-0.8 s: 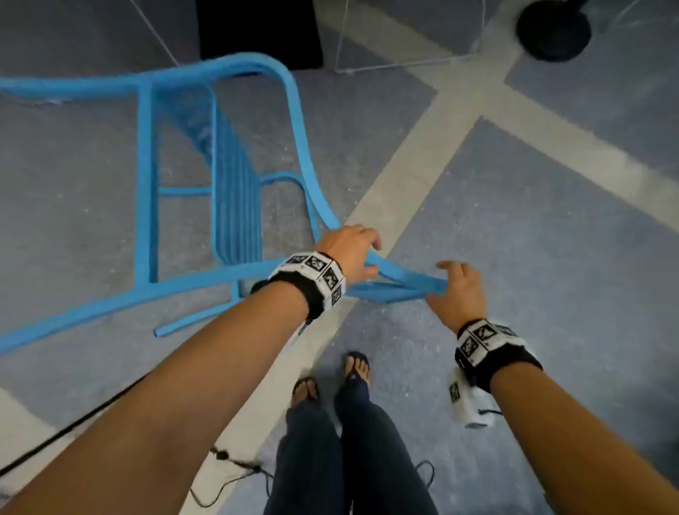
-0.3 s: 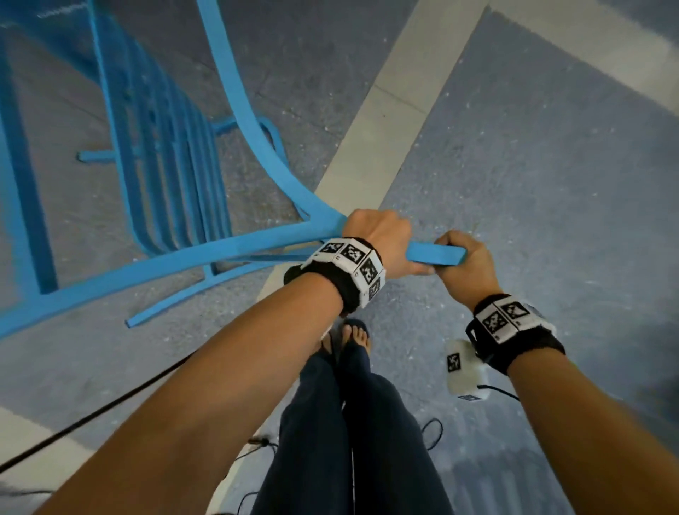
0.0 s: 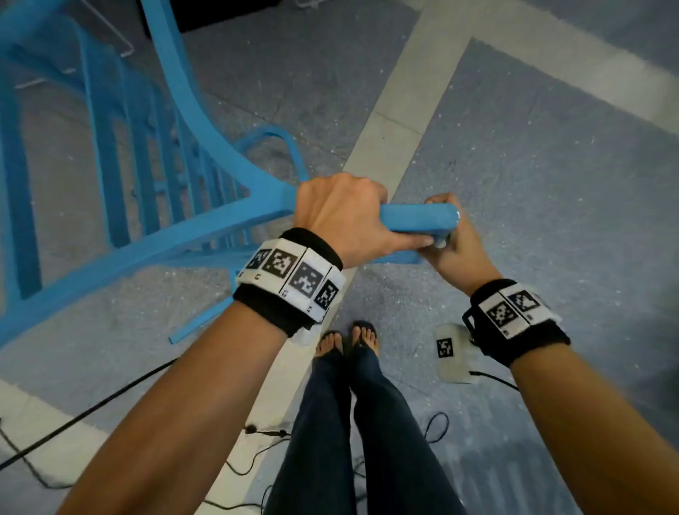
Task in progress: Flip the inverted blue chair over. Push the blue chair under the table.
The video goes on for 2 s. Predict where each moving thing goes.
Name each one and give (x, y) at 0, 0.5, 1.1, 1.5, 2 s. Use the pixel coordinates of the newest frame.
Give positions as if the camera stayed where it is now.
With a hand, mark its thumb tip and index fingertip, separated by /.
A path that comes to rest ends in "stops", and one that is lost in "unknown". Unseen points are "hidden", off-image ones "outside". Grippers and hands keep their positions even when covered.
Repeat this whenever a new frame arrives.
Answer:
blue slatted chair: (191, 191) outside outside (107, 353) (173, 352)
right hand: (404, 244)/(414, 222) (448, 217)/(464, 222) (122, 387)/(245, 316) (250, 423)/(294, 407) (427, 360)/(450, 370)

